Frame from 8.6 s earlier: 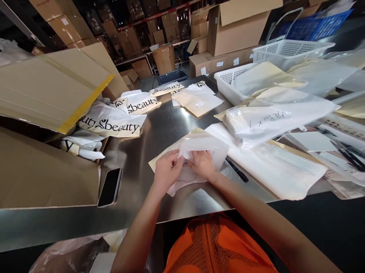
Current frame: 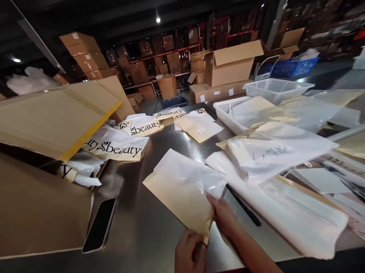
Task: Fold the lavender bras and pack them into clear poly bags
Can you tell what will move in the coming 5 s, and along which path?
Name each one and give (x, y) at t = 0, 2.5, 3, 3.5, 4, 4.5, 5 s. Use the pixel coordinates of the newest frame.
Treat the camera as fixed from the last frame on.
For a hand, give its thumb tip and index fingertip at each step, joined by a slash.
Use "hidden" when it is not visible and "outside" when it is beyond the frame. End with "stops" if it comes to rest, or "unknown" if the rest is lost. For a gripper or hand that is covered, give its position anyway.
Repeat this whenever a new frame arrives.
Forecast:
clear and cream poly bag with packed bra: (185, 190) (256, 110) stops
clear and cream poly bag with beauty logo: (119, 144) (119, 144) (118, 144) (151, 132) (170, 190) (171, 192) (163, 197)
right hand: (207, 193)/(204, 192) (171, 186)/(175, 180) (173, 184)/(176, 177) (186, 176)/(192, 168) (198, 195)/(197, 188) (200, 188)/(202, 184) (197, 201)/(203, 204)

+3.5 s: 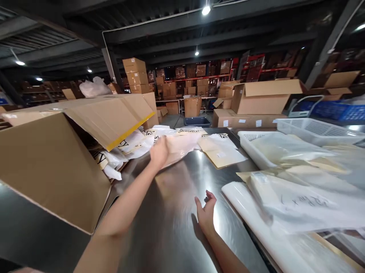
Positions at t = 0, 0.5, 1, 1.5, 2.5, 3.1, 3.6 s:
clear and cream poly bag with beauty logo: (178, 146) (181, 206) (181, 210) (173, 211) (195, 224) (202, 239) (207, 242)
left hand: (165, 144)/(165, 142) (193, 151)/(190, 145) (178, 264)/outside (197, 266)/outside (181, 271)/(175, 268) (200, 236)/(195, 241) (196, 210)/(187, 220)
right hand: (199, 198)/(206, 192) (210, 222)/(209, 214) (212, 215)/(214, 213) (208, 229)/(214, 235) (215, 236)/(226, 233) (227, 232)/(231, 219) (233, 245)/(238, 244)

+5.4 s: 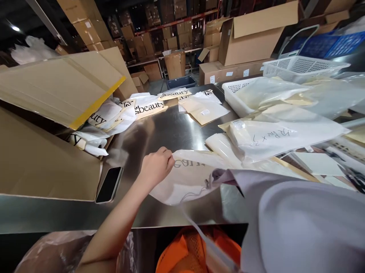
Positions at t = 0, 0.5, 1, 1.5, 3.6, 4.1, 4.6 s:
clear and cream poly bag with beauty logo: (188, 176) (173, 158) (160, 142) (163, 173) (165, 180) stops
lavender bra: hidden hidden hidden (181, 177) (194, 161) (189, 170) (183, 182)

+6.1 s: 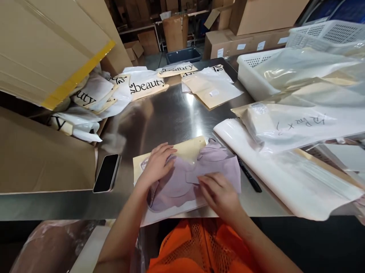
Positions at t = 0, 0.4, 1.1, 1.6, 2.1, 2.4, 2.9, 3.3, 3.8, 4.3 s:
lavender bra: (191, 178) (193, 176) (186, 177) (185, 177) (185, 177) (185, 177) (185, 177) (185, 177) (182, 171) (181, 175)
left hand: (173, 160)/(177, 152) (176, 158)/(176, 163) (176, 161)/(174, 166) (176, 161)/(173, 168) (175, 162)/(172, 169) (178, 164)/(173, 170) (178, 164)/(176, 169) (176, 164)/(175, 168) (169, 156)/(166, 164) (174, 163)/(173, 165)
right hand: (204, 183)/(199, 179) (185, 169)/(185, 171) (187, 173)/(185, 177) (189, 170)/(188, 169) (181, 166)/(181, 169) (182, 164)/(181, 169) (181, 170)/(181, 170) (184, 171)/(183, 172) (193, 175)/(194, 177) (183, 176)/(184, 177)

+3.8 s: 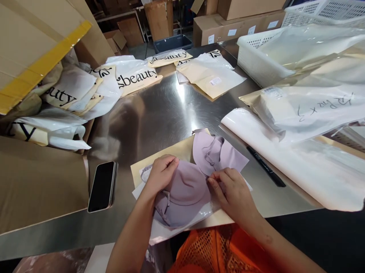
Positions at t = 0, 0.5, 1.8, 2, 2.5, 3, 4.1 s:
lavender bra: (197, 176) (196, 181) (200, 188) (201, 182) (210, 174) (209, 190) (187, 181)
left hand: (178, 159)/(175, 169) (185, 166)/(184, 169) (195, 175)/(193, 178) (192, 167)/(191, 174) (190, 171)/(186, 175) (154, 180)/(149, 177) (123, 220)/(112, 225)
right hand: (210, 179)/(211, 181) (200, 183)/(202, 183) (199, 180)/(195, 180) (197, 174)/(196, 178) (200, 190)/(201, 185) (275, 179)/(267, 178) (249, 200)/(242, 197)

